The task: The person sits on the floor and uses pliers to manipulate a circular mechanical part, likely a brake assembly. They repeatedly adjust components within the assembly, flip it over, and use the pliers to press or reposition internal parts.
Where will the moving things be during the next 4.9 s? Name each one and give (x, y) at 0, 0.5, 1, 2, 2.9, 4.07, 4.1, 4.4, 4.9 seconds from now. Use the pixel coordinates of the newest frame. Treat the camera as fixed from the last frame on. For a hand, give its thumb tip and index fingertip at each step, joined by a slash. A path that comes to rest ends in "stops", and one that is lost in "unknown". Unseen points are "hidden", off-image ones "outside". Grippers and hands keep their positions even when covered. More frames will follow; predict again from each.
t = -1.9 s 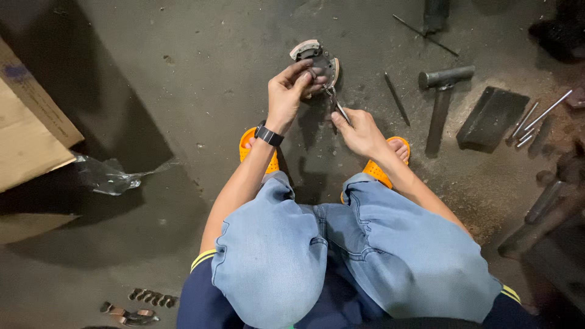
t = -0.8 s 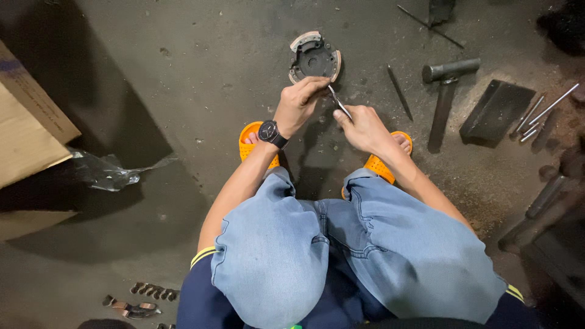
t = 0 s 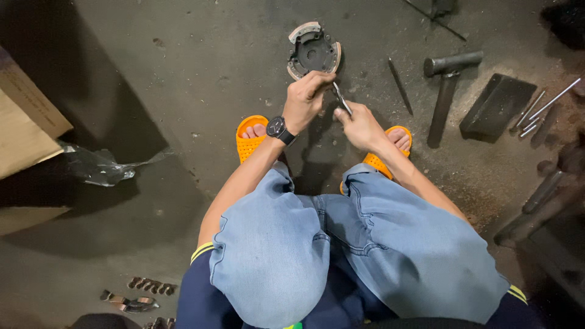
metal pliers: (341, 100) (354, 75) (344, 72) (333, 69) (377, 89) (334, 88) stops
small dark coil spring: (331, 80) (326, 86) (325, 91) hidden hidden hidden hidden hidden hidden
left hand: (327, 81)/(334, 81) (320, 90)/(321, 81) (318, 100)/(321, 96) (303, 71)/(311, 67) outside (318, 69)/(325, 64) (317, 70)/(325, 64) (318, 71)/(326, 71) (317, 73)/(328, 72)
right hand: (340, 108)/(341, 121) (328, 91)/(333, 75) (332, 84)/(333, 88) (334, 78)/(345, 87) (373, 96)/(378, 115) (335, 97)/(337, 108) (335, 97)/(336, 107) (331, 101)/(335, 109) (333, 102)/(335, 116)

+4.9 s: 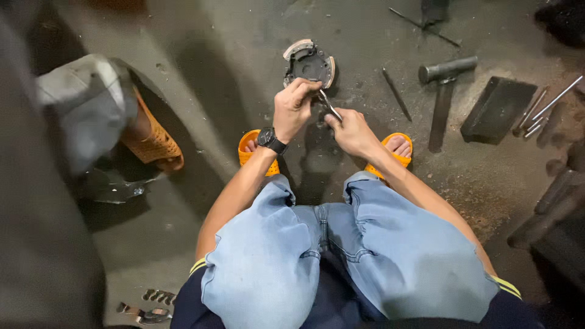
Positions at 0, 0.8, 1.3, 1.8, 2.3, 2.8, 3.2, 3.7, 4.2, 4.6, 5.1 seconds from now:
round metal clutch shoe assembly: (310, 66) (310, 66) (310, 66) (310, 66) (310, 66) (310, 66) (308, 71) (322, 60) stops
metal pliers: (328, 105) (328, 99) (326, 100) (326, 103) (329, 106) (330, 105) (339, 57) (374, 85) (380, 65) (371, 78) (347, 73)
small dark coil spring: hidden (306, 73) (309, 78) hidden hidden hidden (288, 100) (342, 93) (322, 83) hidden hidden
left hand: (310, 90)/(321, 88) (306, 75)/(306, 61) (306, 80)/(305, 68) (306, 92)/(316, 83) (318, 96)/(320, 90) (312, 92)/(321, 87) (291, 109)/(289, 105) (338, 95)/(339, 87) (323, 86)/(328, 84) (321, 75)/(325, 72) (323, 79)/(329, 72)
right hand: (329, 115)/(331, 128) (328, 109)/(336, 124) (325, 110)/(334, 123) (327, 111)/(334, 126) (328, 117)/(329, 124) (328, 113)/(332, 123) (337, 71)/(332, 72) (348, 99)/(354, 87) (364, 78)/(361, 75) (361, 91)/(357, 88) (349, 82)/(362, 95)

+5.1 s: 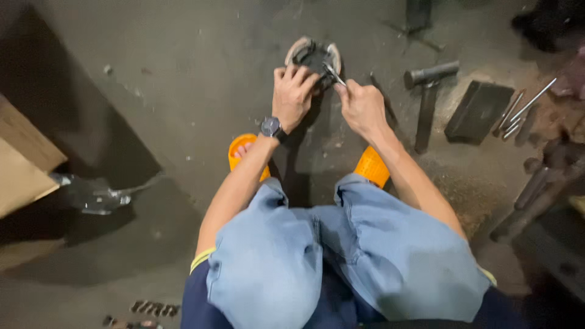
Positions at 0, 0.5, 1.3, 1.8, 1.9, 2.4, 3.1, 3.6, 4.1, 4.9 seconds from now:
metal pliers: (336, 78) (433, 103) (319, 105) (327, 102) (328, 103) (329, 108) (333, 113) (339, 106) (326, 102) (326, 105)
small dark coil spring: hidden hidden (302, 70) (314, 82) (316, 83) hidden hidden (300, 77) (308, 76) (313, 87)
left hand: (313, 83)/(318, 76) outside (298, 70)/(300, 59) (311, 84)/(314, 74) (312, 88)/(317, 82) (314, 95)/(321, 91) (322, 97)/(328, 97) (296, 83)/(301, 73) (304, 76)/(304, 63) (312, 89)/(314, 83)
right hand: (339, 86)/(351, 99) (423, 98)/(416, 98) (327, 110)/(325, 124) (331, 113)/(328, 116) (331, 113)/(329, 116) (327, 121)/(328, 122) (332, 125)/(335, 132) (338, 116)/(343, 130) (328, 113)/(335, 125) (328, 115)/(334, 128)

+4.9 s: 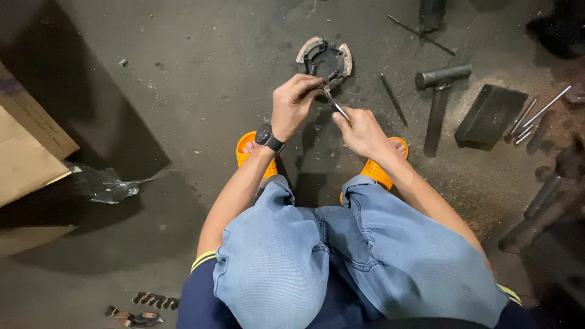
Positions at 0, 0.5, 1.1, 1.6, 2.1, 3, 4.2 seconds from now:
metal pliers: (335, 104) (335, 106) (335, 107) (337, 109) (339, 108) (346, 89) (368, 95)
small dark coil spring: (323, 85) (325, 89) hidden hidden hidden (326, 111) hidden
left hand: (321, 87)/(323, 81) (321, 93)/(327, 89) (322, 91)/(326, 89) (324, 97)/(328, 95) (325, 94)/(331, 93) (321, 115)/(324, 109) (323, 77)/(325, 75)
right hand: (336, 114)/(342, 127) (336, 116)/(340, 125) (337, 117)/(342, 129) (336, 119)/(337, 131) (336, 119)/(338, 129) (326, 110)/(328, 105) (359, 104)/(354, 108)

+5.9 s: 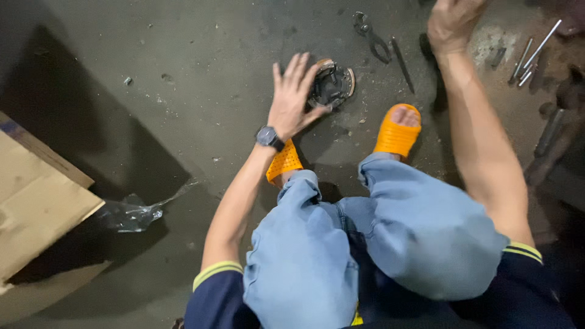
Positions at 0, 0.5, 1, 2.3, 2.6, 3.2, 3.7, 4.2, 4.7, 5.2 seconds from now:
left hand: (325, 108)/(313, 67) (293, 108)/(290, 97) (313, 91)/(312, 63) (311, 84)/(309, 72) (307, 83)/(305, 74) (321, 86)/(309, 68) (317, 90)/(311, 68) (312, 86)/(310, 72) (303, 83)/(305, 74) (307, 81)/(304, 74)

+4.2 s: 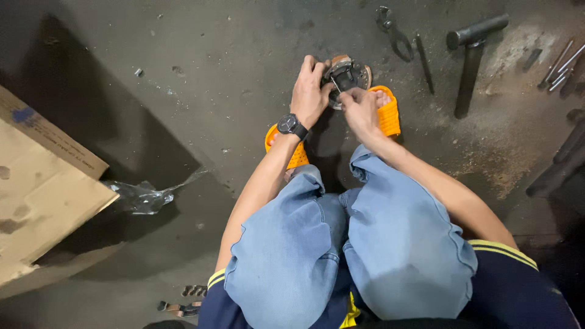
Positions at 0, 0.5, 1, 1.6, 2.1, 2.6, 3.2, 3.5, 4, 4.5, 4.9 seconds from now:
round metal clutch shoe assembly: (346, 81) (340, 80) (340, 82) (353, 86) (348, 79) (345, 80) (352, 76) (346, 76) (351, 80) (360, 84) (351, 79)
thin metal hook tool: (337, 87) (338, 85) (342, 78) (407, 62) (357, 77) (349, 79) (344, 84) (346, 79) (371, 78) (397, 76) (358, 76)
left hand: (329, 84)/(328, 69) (320, 80)/(322, 72) (324, 79)/(322, 73) (346, 88)/(363, 65) (341, 105)/(326, 77) (336, 87)/(334, 60) (333, 83)/(331, 72) (330, 79)/(328, 70) (334, 75)/(330, 71) (355, 98)/(367, 56) (343, 103)/(333, 76)
right hand: (344, 95)/(341, 103) (345, 82)/(344, 95) (351, 80)/(357, 82) (413, 65)/(415, 64) (367, 76)/(374, 77) (357, 76)/(364, 83) (349, 94)/(346, 97) (356, 83)/(357, 96) (344, 60)/(347, 57) (409, 78)/(408, 77) (369, 74)/(381, 79)

